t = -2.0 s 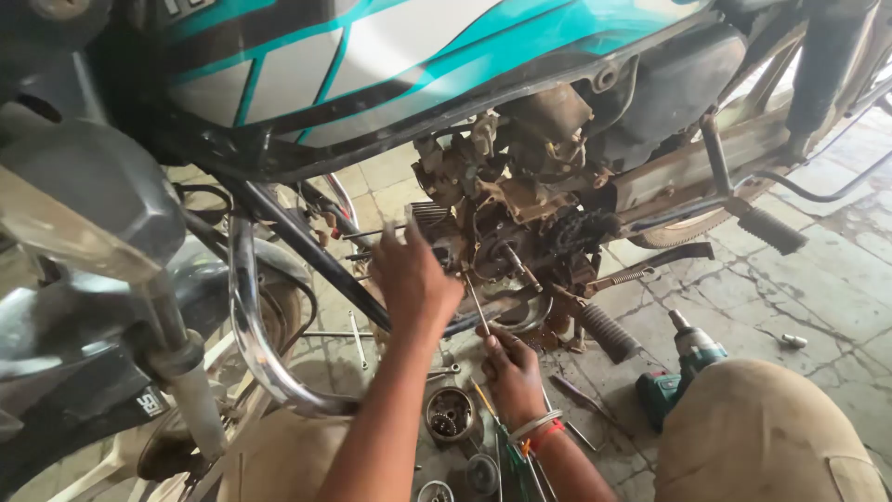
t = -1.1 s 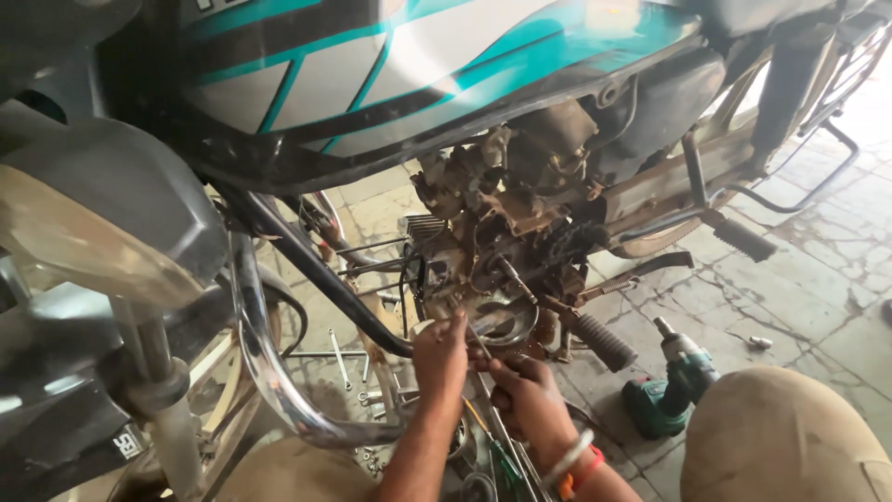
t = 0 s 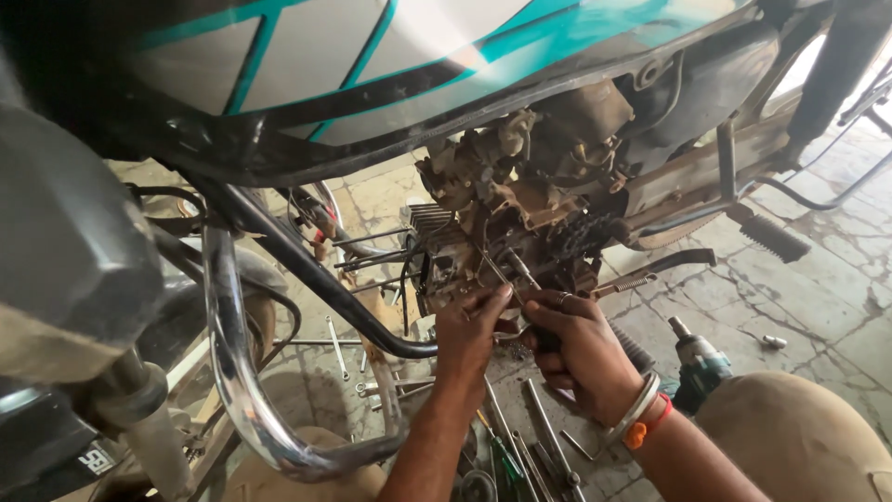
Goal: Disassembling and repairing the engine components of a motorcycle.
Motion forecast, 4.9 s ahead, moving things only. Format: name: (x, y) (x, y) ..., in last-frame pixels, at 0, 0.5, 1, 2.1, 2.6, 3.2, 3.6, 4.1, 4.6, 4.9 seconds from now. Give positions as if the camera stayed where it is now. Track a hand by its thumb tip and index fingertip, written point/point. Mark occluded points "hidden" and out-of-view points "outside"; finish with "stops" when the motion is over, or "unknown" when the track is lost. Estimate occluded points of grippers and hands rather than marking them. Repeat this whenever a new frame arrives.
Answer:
long screwdriver with dark handle: (516, 298) (517, 296) (516, 299) (530, 310) stops
left hand: (505, 291)/(510, 294) (508, 291)/(508, 293) (508, 291)/(507, 292) (488, 295)/(492, 292) (470, 295)/(473, 296) (463, 302)/(465, 303) (472, 312)/(467, 304) (475, 314)/(463, 311) (479, 312)/(471, 300) (463, 305)/(460, 302)
right hand: (531, 305)/(519, 299) (533, 307)/(528, 314) (532, 307)/(522, 310) (542, 325)/(530, 302) (531, 319)/(530, 301) stops

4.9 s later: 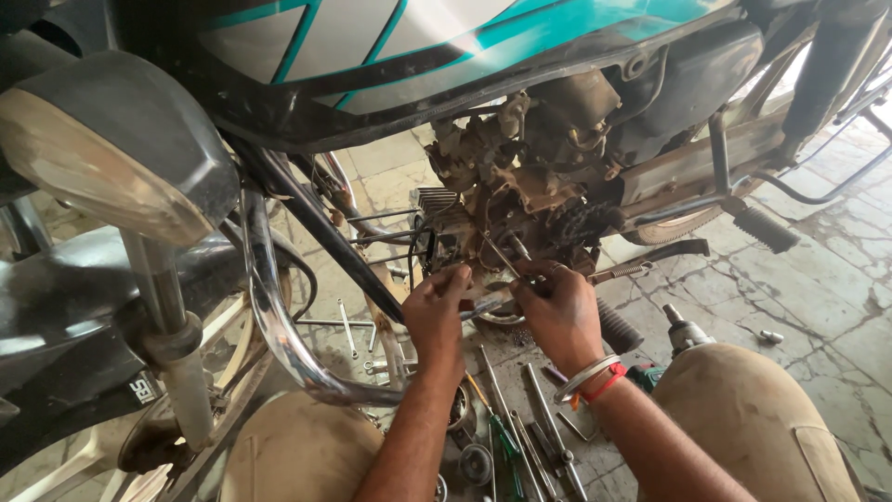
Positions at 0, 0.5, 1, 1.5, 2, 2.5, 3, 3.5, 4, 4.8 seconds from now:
long screwdriver with dark handle: (519, 276) (520, 276) (524, 274) (522, 276) (517, 273) (531, 268) (510, 272) (530, 257) (531, 262) (526, 249)
left hand: (465, 273)/(463, 271) (455, 273)/(457, 278) (401, 271)/(384, 294) (373, 264)/(377, 268) (368, 268)/(387, 273) (372, 265)/(390, 269) (372, 265)/(387, 269) (372, 263)/(385, 266) (371, 261)/(384, 264) (368, 261)/(377, 266)
right hand: (519, 285)/(522, 267) (516, 283)/(523, 267) (518, 284)/(525, 264) (519, 280)/(524, 267) (521, 273)/(510, 259) (537, 264)/(522, 254) (518, 274)/(508, 255) (542, 253)/(536, 260) (541, 266)/(528, 261) (527, 260)/(549, 276)

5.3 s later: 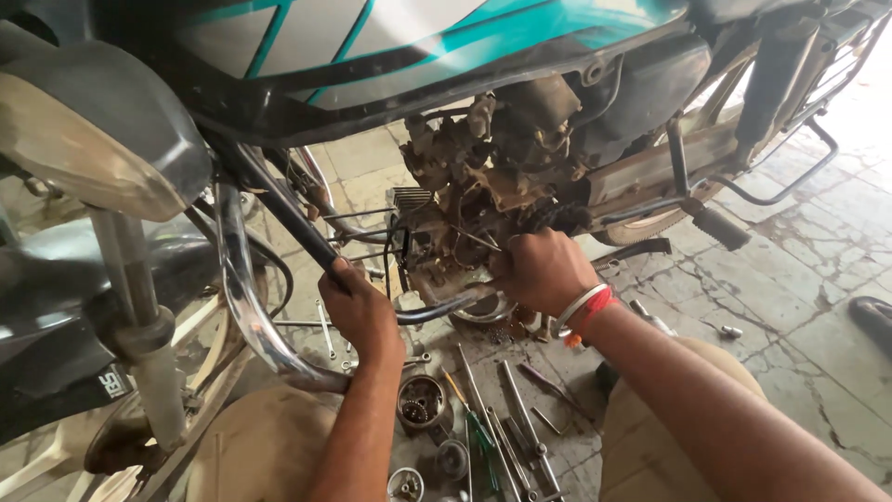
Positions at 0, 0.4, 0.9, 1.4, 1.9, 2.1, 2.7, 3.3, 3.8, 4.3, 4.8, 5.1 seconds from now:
long screwdriver with dark handle: (499, 251) (503, 251) (500, 252) (485, 262) (481, 261) (489, 256) (471, 258) (459, 258) (485, 246) (486, 257) (480, 261) (469, 273)
right hand: (495, 258)/(517, 266) (502, 265)/(517, 268) (498, 259)/(517, 260) (480, 267)/(481, 270) (476, 268)/(476, 274) (494, 246)/(500, 262) (479, 258)/(476, 263) (454, 257)/(446, 265) (492, 242)/(502, 254) (493, 254)/(491, 258) (484, 262)/(476, 262) (472, 278)/(466, 265)

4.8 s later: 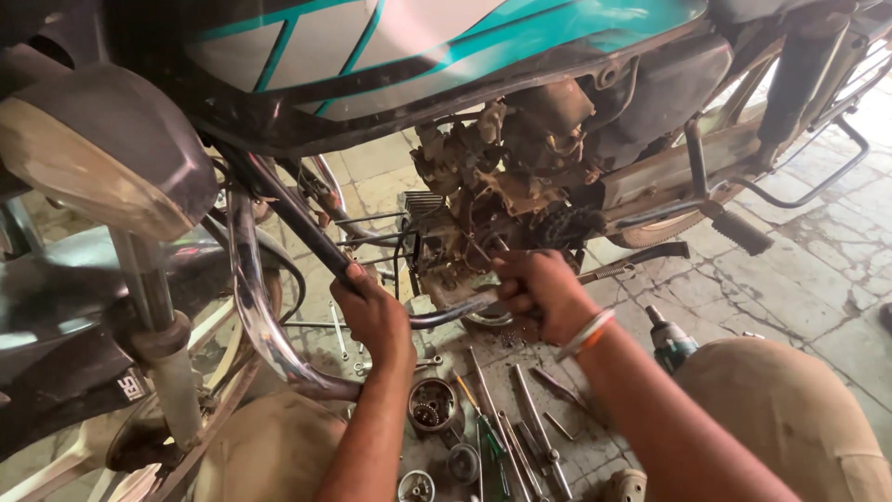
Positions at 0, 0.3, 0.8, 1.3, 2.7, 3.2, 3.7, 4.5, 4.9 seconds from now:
long screwdriver with dark handle: (493, 264) (482, 275) (483, 271) (485, 269) (500, 267) (494, 280) (493, 294) (491, 300) (484, 304)
right hand: (497, 265)/(489, 265) (486, 281)/(479, 268) (485, 274)/(479, 261) (494, 275)/(481, 262) (507, 262)/(511, 271) (496, 281)/(495, 275) (493, 300)/(497, 296) (493, 303)/(490, 309) (481, 313)/(484, 306)

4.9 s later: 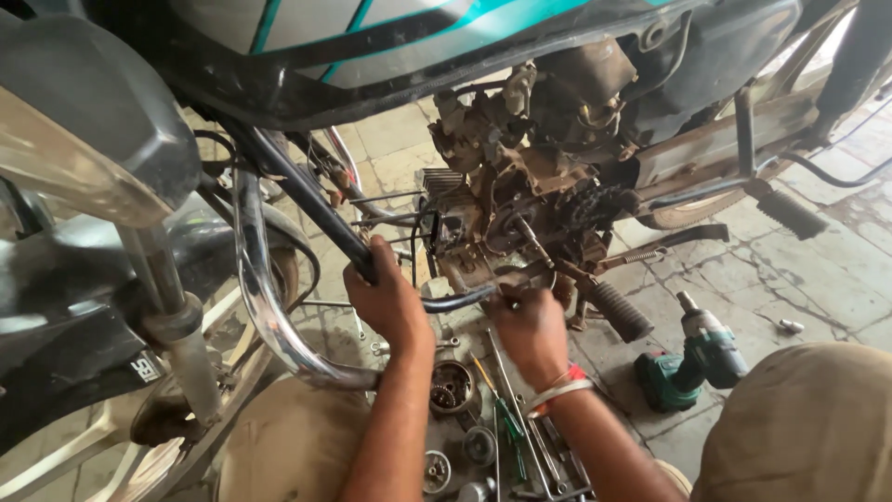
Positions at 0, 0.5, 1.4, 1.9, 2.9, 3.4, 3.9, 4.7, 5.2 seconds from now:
long screwdriver with dark handle: (500, 290) (510, 285) (504, 293) (478, 297) (515, 290) (492, 301) (476, 297) (513, 294) (495, 299)
right hand: (497, 299)/(500, 292) (510, 297)/(513, 283) (492, 309)/(494, 296) (471, 305)/(483, 296) (514, 311)/(510, 283) (504, 311)/(497, 293) (483, 301)/(480, 300) (519, 294)/(510, 286) (500, 306)/(490, 302)

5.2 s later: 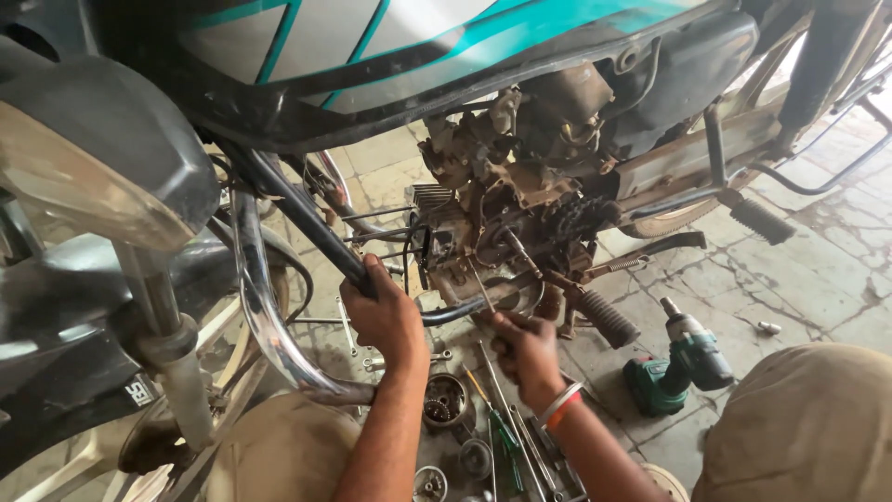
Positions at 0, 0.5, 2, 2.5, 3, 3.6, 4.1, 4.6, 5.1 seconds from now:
long screwdriver with dark handle: (492, 310) (489, 316) (512, 275) (517, 264) (509, 266) (513, 270) (510, 266) (511, 266) (507, 275)
right hand: (497, 316)/(487, 312) (489, 325)/(478, 332) (519, 279)/(509, 263) (524, 261)/(518, 262) (514, 263)/(508, 262) (525, 269)/(523, 274) (520, 264)/(523, 271) (517, 262)/(522, 270) (523, 264)/(504, 260)

